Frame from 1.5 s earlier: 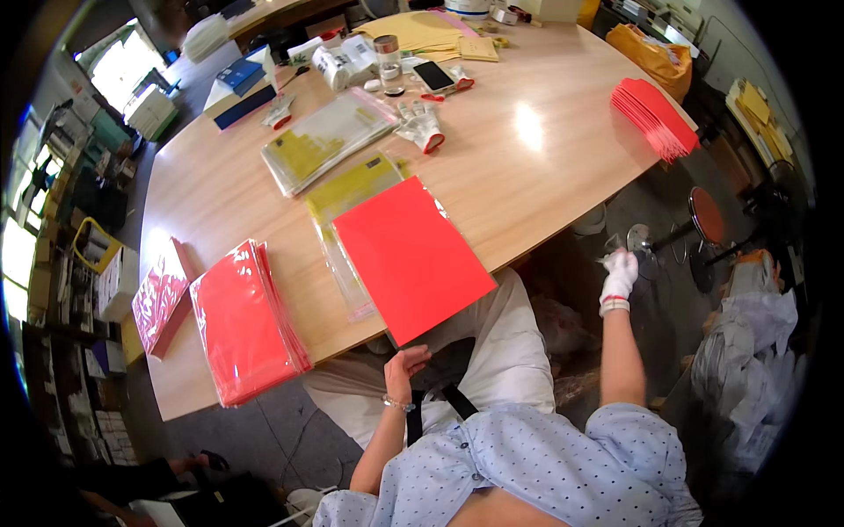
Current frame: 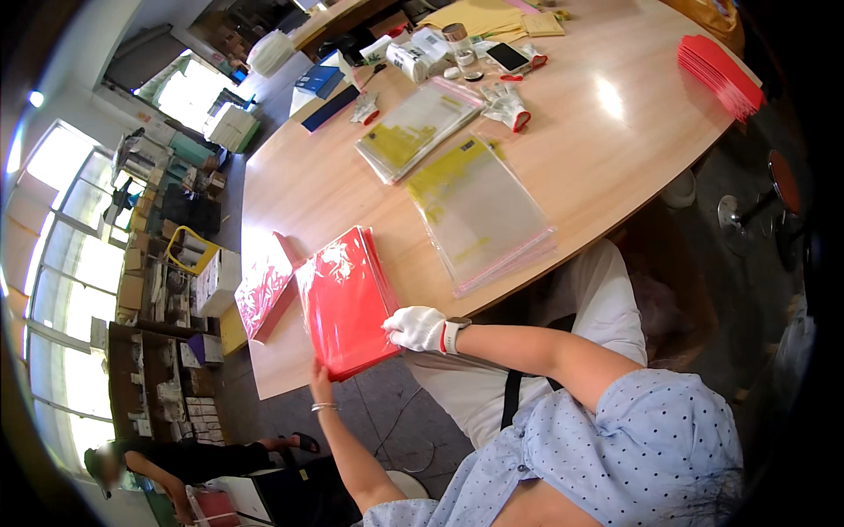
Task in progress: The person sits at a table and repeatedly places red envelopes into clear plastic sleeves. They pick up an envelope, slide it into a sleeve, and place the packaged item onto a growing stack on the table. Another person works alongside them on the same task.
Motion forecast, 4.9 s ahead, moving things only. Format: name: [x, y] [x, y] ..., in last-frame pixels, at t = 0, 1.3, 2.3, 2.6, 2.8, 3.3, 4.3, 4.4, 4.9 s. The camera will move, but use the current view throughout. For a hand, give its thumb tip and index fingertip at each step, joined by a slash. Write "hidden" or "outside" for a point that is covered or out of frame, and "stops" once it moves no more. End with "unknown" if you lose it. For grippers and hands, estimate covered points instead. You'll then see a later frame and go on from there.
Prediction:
left hand: [320, 367]/[315, 355] [308, 410]/[301, 405] [544, 104]/[543, 100] [636, 71]/[625, 72] [659, 72]/[651, 69] [671, 64]/[674, 70] [675, 69]/[676, 73] [676, 70]/[676, 74] [670, 80]/[671, 87]
right hand: [393, 338]/[389, 328] [688, 282]/[688, 279] [736, 164]/[733, 165] [764, 132]/[763, 139] [766, 109]/[776, 125] [757, 99]/[767, 113] [760, 104]/[769, 115] stops

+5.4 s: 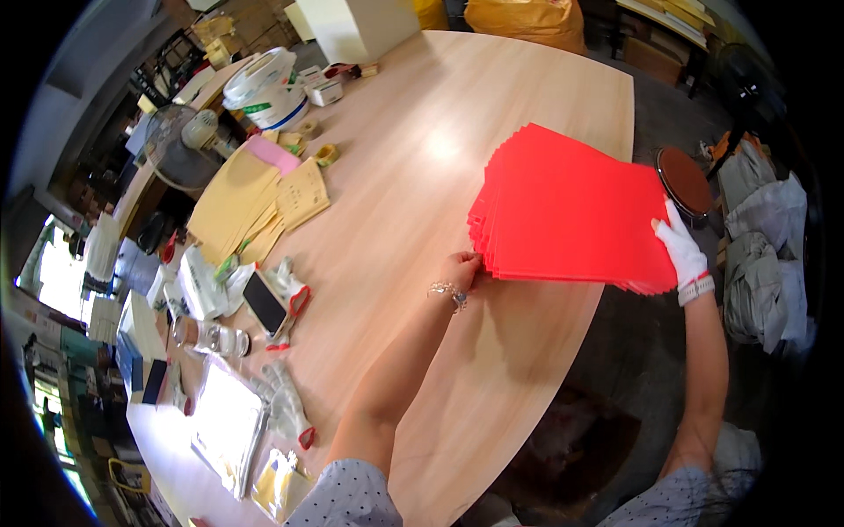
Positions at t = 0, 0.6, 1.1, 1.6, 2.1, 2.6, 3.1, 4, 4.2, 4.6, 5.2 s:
stack of red envelopes: [574, 211] [481, 381] [430, 436] [426, 442] stops
red envelope: hidden hidden hidden hidden [418, 524] [439, 507] outside outside outside outside outside
left hand: [481, 253]/[484, 263] [388, 384]/[392, 389] [334, 403]/[341, 398] outside outside outside outside outside outside outside outside
right hand: [658, 220]/[657, 197] [582, 419]/[606, 378] [526, 484]/[553, 450] outside outside [526, 492]/[523, 498] outside outside outside outside outside

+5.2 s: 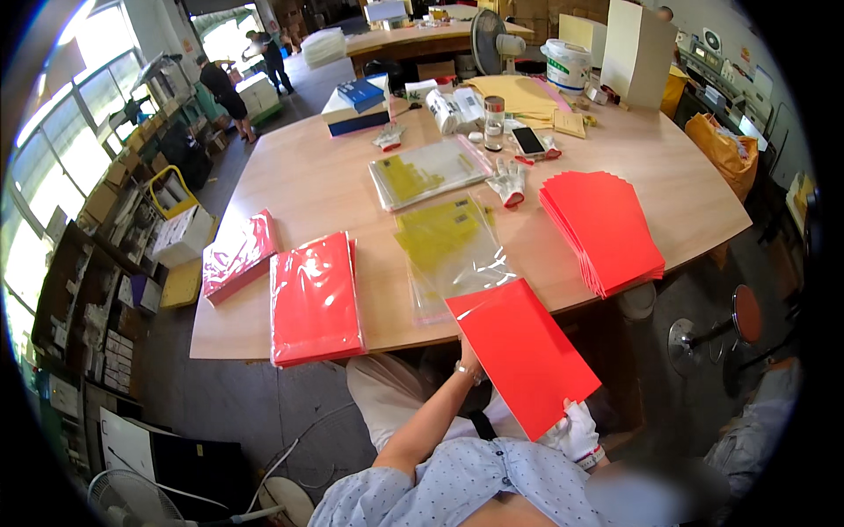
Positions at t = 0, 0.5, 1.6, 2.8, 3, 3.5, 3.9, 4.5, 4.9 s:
red envelope: [524, 356] [496, 369] [496, 369] [467, 301] [470, 293] [468, 291] [466, 294] [467, 295] [449, 299]
clear plastic sleeve: [458, 261] [412, 298] [436, 291] [458, 280] [464, 279] [467, 288] [467, 293] [468, 294] [450, 298]
left hand: [491, 331]/[478, 311] [489, 359]/[482, 341] [490, 375]/[488, 362] [487, 370]/[489, 362] [490, 373]/[492, 362] [434, 366]/[449, 366] [424, 365]/[436, 367] [426, 348]/[418, 354] [412, 347]/[408, 337]
right hand: [571, 399]/[564, 395] [558, 400]/[552, 391] [545, 409]/[543, 410] [499, 354]/[495, 353] [499, 343]/[493, 344] [447, 370]/[446, 367] [604, 386]/[609, 384] [525, 330]/[530, 334] [510, 344]/[505, 333]

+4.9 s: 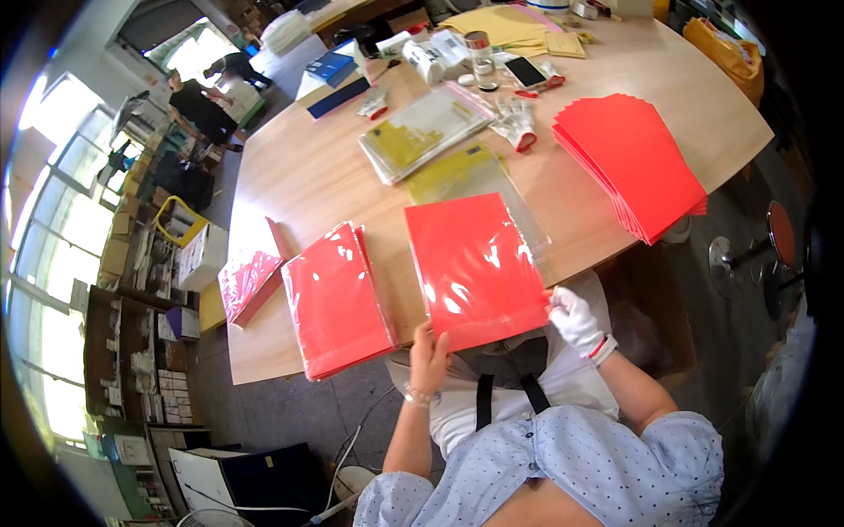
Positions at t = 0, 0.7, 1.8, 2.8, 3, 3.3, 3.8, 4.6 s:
red envelope: [476, 270] [335, 300] stops
clear plastic sleeve: [476, 270] [335, 300] stops
red envelope: hidden [637, 158] [642, 196] [558, 293] [558, 294] [543, 302] [503, 251] [502, 255]
clear plastic sleeve: hidden [474, 218] [477, 215] [465, 211] [470, 214] [499, 249] [499, 247] [503, 255]
left hand: [445, 334]/[439, 323] [292, 366]/[281, 360] [466, 255]/[464, 252] [458, 275]/[457, 263] [498, 284]/[490, 268] [545, 338]/[546, 319] [496, 339]/[503, 331] [479, 345]/[473, 332]
right hand: [551, 309]/[544, 297] [471, 319]/[464, 308] [695, 238]/[687, 242] [627, 327]/[621, 313] [625, 335]/[619, 323] [600, 348]/[595, 332] [538, 330]/[538, 328] [599, 309]/[597, 293]

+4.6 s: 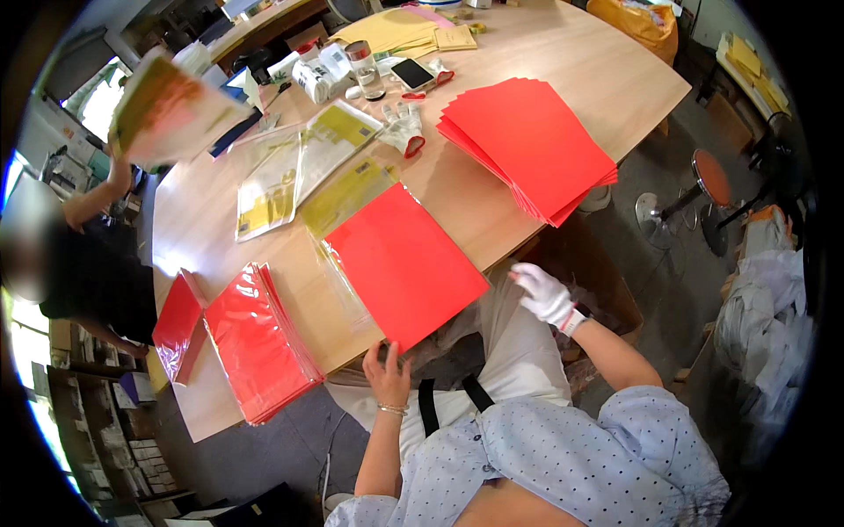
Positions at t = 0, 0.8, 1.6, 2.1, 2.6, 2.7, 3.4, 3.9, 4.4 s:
red envelope: [406, 266] [360, 290] [259, 337] [253, 345] stops
clear plastic sleeve: [406, 266] [360, 290] [259, 337] [253, 345] stops
red envelope: hidden hidden [534, 136] [533, 150] [547, 175] [543, 173] [463, 286] [463, 311] [408, 262]
clear plastic sleeve: hidden hidden [368, 238] [368, 238] [368, 238] [368, 238] [358, 220] [371, 238] [394, 249]
left hand: [405, 358]/[395, 348] [345, 367]/[337, 358] [245, 401]/[236, 392] [275, 328]/[250, 322] [298, 308]/[281, 291] [351, 297]/[345, 275] [362, 276]/[363, 277] [452, 300]/[434, 282] [461, 331]/[458, 322]
right hand: [520, 297]/[515, 282] [450, 319]/[439, 310] [525, 232]/[524, 210] [572, 228]/[570, 215] [615, 205]/[601, 216] [601, 202]/[597, 207] [545, 300]/[535, 293] [547, 327]/[539, 327] [480, 300]/[472, 302]

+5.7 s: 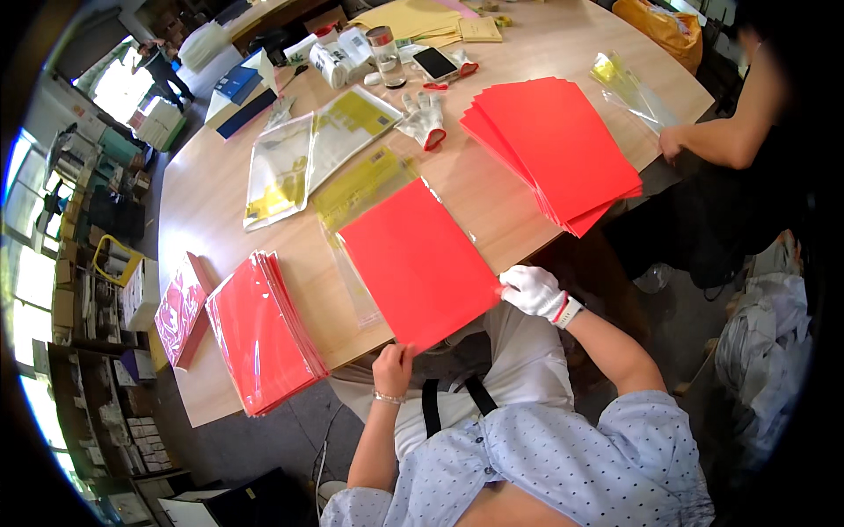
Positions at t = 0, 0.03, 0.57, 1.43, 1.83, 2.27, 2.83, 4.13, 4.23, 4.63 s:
red envelope: [419, 263] [419, 262] [322, 294] [262, 332] stops
clear plastic sleeve: [419, 263] [419, 262] [321, 294] [262, 332] stops
red envelope: hidden hidden [559, 145] [566, 140] [577, 188] [560, 225] [486, 299] [428, 257] stops
clear plastic sleeve: hidden hidden hidden [386, 235] [388, 231] [386, 230] [379, 223] [426, 257] stops
left hand: [412, 347]/[405, 351] [409, 344]/[402, 349] [299, 378]/[295, 369] [295, 356]/[288, 340] [396, 285]/[391, 277] [375, 277]/[375, 275] [372, 282]/[379, 279] [428, 347]/[442, 341] [420, 350]/[432, 344] [406, 358]/[401, 352]
right hand: [504, 290]/[508, 288] [502, 286]/[508, 285] [412, 328]/[400, 315] [574, 211]/[573, 193] [597, 276]/[610, 263] [627, 261]/[619, 241] [562, 329]/[555, 319] [438, 354]/[439, 352] [434, 359]/[438, 359] [591, 320]/[590, 312]

